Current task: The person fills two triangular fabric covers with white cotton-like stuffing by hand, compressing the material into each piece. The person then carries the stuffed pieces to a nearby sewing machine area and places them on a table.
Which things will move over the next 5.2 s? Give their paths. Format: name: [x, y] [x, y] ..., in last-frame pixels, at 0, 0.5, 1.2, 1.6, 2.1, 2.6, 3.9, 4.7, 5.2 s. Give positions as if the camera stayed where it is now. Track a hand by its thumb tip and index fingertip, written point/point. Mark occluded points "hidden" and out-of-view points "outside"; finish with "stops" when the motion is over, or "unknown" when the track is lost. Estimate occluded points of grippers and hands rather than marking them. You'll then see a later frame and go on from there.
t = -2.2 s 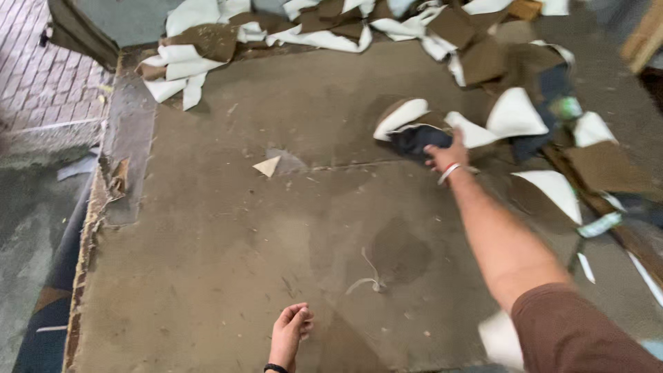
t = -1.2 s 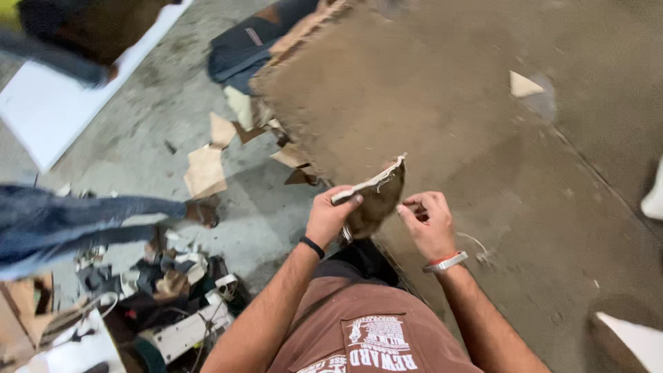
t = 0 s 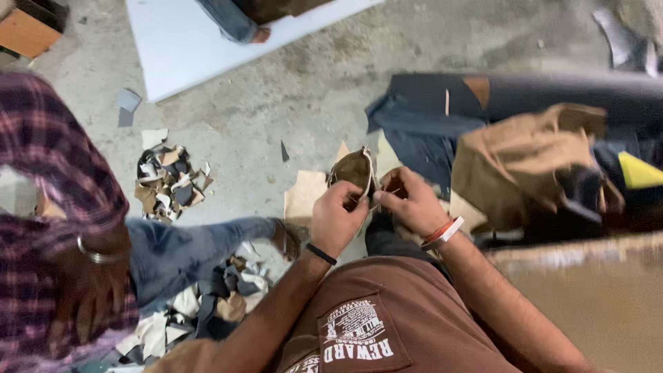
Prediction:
brown and white triangular fabric cover: [354, 174] [347, 23] outside outside outside outside outside outside outside
left hand: [366, 199]/[358, 194] [337, 43]/[328, 34] outside outside outside outside outside outside outside
right hand: [384, 194]/[388, 188] [373, 58]/[360, 48] outside outside outside outside outside outside outside

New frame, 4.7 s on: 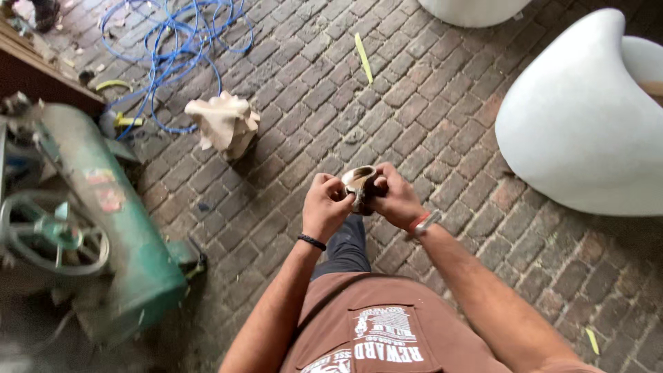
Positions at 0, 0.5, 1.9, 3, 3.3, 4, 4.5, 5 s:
brown and white triangular fabric cover: [360, 186] [355, 31] outside outside outside outside outside outside
left hand: [354, 194]/[344, 195] [348, 32]/[342, 28] outside outside outside outside outside outside
right hand: [365, 191]/[370, 175] [365, 47]/[368, 32] outside outside outside outside outside outside

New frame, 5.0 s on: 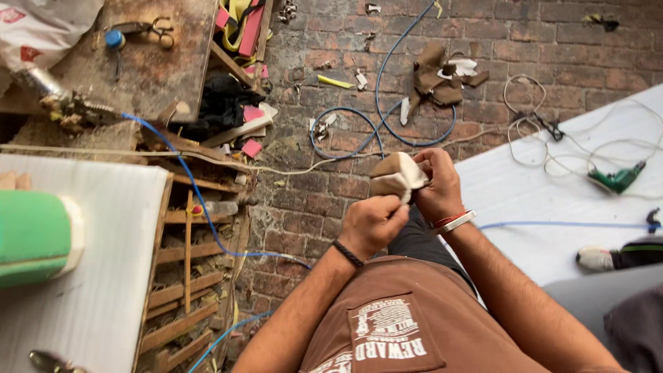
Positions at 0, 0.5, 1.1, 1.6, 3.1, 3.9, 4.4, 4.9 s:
brown and white triangular fabric cover: [398, 176] outside outside outside outside outside outside outside
left hand: [405, 205]/[392, 213] [404, 3]/[393, 21] outside outside outside outside outside outside
right hand: [405, 177]/[416, 161] outside outside outside outside outside outside outside

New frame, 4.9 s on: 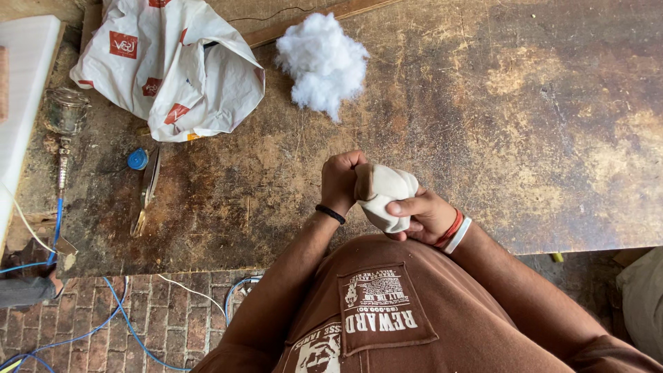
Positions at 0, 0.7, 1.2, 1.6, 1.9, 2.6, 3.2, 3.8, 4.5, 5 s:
brown and white triangular fabric cover: [385, 195] [385, 181] [383, 182] [369, 194] [376, 178] [378, 178] [369, 157] [368, 156] [376, 174] [368, 186]
left hand: [367, 158]/[363, 175] [362, 150]/[360, 165] [364, 153]/[362, 164] [361, 162]/[358, 170] [344, 154]/[350, 151] [370, 140]/[369, 148] [332, 154]/[331, 151] [332, 162]/[327, 156] [376, 178]/[364, 166] [364, 166]/[365, 161]
right hand: [393, 207]/[375, 195] [375, 199]/[369, 172] [387, 187]/[375, 181] [376, 195]/[366, 200] [390, 172]/[376, 181] [396, 176]/[368, 178] [385, 175]/[382, 159] [391, 171]/[389, 156] [387, 172]/[383, 163] [381, 177]/[374, 178]

